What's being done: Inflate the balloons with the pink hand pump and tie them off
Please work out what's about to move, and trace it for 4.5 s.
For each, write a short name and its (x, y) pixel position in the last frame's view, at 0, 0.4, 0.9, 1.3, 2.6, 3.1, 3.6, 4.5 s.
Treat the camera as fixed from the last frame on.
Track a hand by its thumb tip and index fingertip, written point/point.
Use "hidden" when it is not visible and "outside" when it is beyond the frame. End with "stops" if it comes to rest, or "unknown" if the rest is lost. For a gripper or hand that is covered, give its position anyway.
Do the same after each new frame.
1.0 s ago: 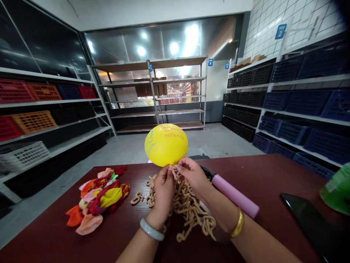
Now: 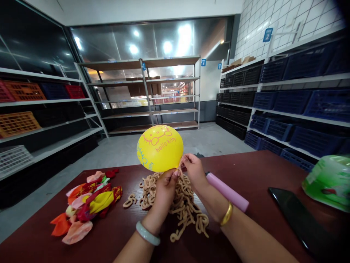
yellow Hello Kitty balloon: (160, 148) (157, 148) (156, 144) (162, 135) (134, 168) hidden hidden hidden
yellow balloon with orange print: (102, 201) (102, 201) (102, 201) (102, 201) hidden hidden (156, 162) (175, 161)
beige balloon tie: (180, 169) (176, 165) (175, 168) (177, 157) hidden hidden hidden hidden
left hand: (178, 172)/(181, 176) (173, 169)/(177, 172) (173, 171)/(176, 170) (169, 170)/(170, 167) (150, 170)/(152, 164) (145, 170)/(142, 163) unknown
right hand: (182, 156)/(182, 160) (177, 159)/(178, 161) (171, 167)/(171, 166) (174, 148)/(175, 151) unknown

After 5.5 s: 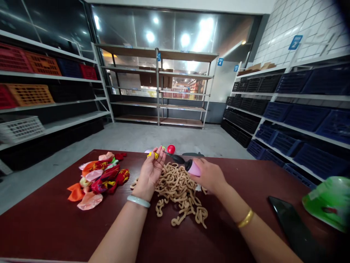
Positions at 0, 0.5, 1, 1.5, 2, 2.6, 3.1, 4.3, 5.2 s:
yellow balloon with orange print: (154, 155) (157, 157) (160, 159) (163, 161) (164, 159) (145, 153) (130, 154) (141, 149) (120, 150)
pink hand pump: (197, 169) (198, 175) (199, 176) (199, 176) (199, 175) (187, 172) (192, 173) stops
left hand: (155, 152)/(157, 149) (163, 154)/(165, 151) (169, 155)/(170, 153) (176, 158)/(176, 157) (177, 157)/(178, 158) (152, 149)/(153, 151) (143, 148)/(142, 146) (161, 154)/(160, 153) (142, 148)/(144, 151)
right hand: (192, 173)/(194, 159) (192, 181)/(192, 167) (192, 181)/(192, 168) (192, 181)/(193, 168) (191, 181)/(192, 166) (189, 182)/(186, 162) (197, 182)/(190, 164) (199, 181)/(192, 163) (198, 184)/(191, 163)

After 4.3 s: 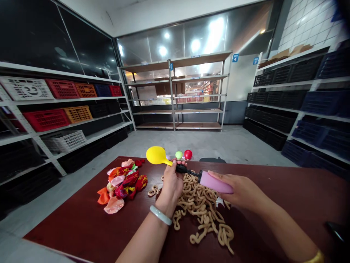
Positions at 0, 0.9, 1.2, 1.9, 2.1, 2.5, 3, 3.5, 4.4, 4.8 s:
yellow balloon with orange print: (156, 155) (137, 157) (148, 157) (154, 151) (167, 164) (165, 165) (166, 157) (159, 165) (168, 162) (168, 161)
pink hand pump: (213, 183) (212, 182) (212, 184) (206, 180) (205, 181) (205, 181) (204, 182) (205, 183) (208, 180) (209, 181)
left hand: (175, 160)/(175, 159) (157, 155)/(159, 157) (170, 158)/(171, 160) (172, 156)/(179, 157) (175, 157)/(178, 159) (174, 157)/(177, 152) (163, 156)/(171, 151) (166, 156)/(168, 155) (180, 158)/(184, 156) (175, 157)/(180, 156)
right hand: (219, 191)/(209, 171) (219, 195)/(208, 170) (218, 196)/(209, 171) (211, 195)/(205, 168) (211, 195)/(205, 169) (210, 196)/(204, 168) (210, 195)/(203, 169) (210, 196)/(203, 171) stops

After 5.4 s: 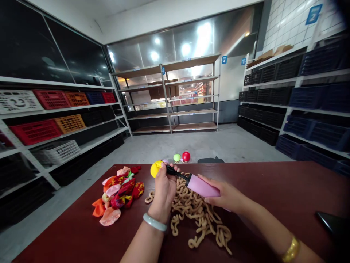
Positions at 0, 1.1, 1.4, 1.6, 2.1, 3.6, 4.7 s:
yellow balloon with orange print: (156, 169) (137, 162) (128, 165) (139, 164) (148, 162) (142, 159) (154, 164)
pink hand pump: (201, 187) (201, 187) (209, 187) (205, 188) (201, 187) (217, 188) (220, 192)
left hand: (165, 162)/(167, 164) (161, 163)/(162, 166) (150, 162)/(152, 164) (164, 163)/(164, 166) (172, 165)/(172, 167) (170, 162)/(172, 165) (182, 167)/(184, 170)
right hand: (208, 201)/(199, 174) (208, 201)/(199, 175) (217, 200)/(206, 174) (212, 200)/(203, 175) (208, 203)/(199, 174) (205, 193)/(211, 185) (205, 193)/(214, 188)

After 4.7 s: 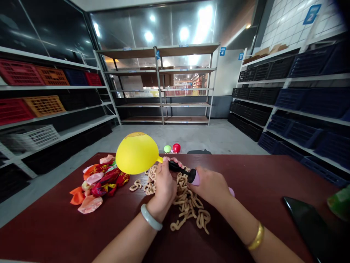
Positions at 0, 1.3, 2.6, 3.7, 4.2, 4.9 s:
yellow balloon with orange print: (137, 153) (122, 153) (113, 153) (118, 151) (136, 157) (123, 157)
left hand: (167, 157)/(169, 160) (149, 151)/(150, 155) (147, 149)/(148, 154) (151, 150)/(154, 154) (171, 159)/(174, 162) (154, 151)/(157, 155)

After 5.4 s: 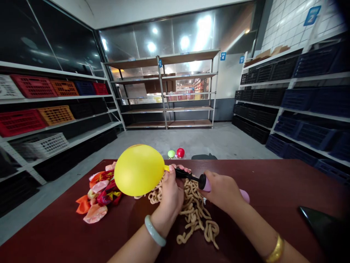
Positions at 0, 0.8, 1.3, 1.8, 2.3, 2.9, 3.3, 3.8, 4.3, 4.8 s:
yellow balloon with orange print: (139, 170) (125, 157) (126, 173) (139, 175) (123, 160) (146, 164) (130, 169) (130, 166) (142, 167) (125, 160)
left hand: (174, 166)/(176, 168) (158, 159)/(159, 162) (161, 161)/(163, 164) (178, 167)/(181, 170) (154, 159)/(157, 162) (180, 170)/(183, 172) (169, 162)/(171, 164) (163, 159)/(166, 162) (181, 168)/(184, 170) (155, 156)/(158, 160)

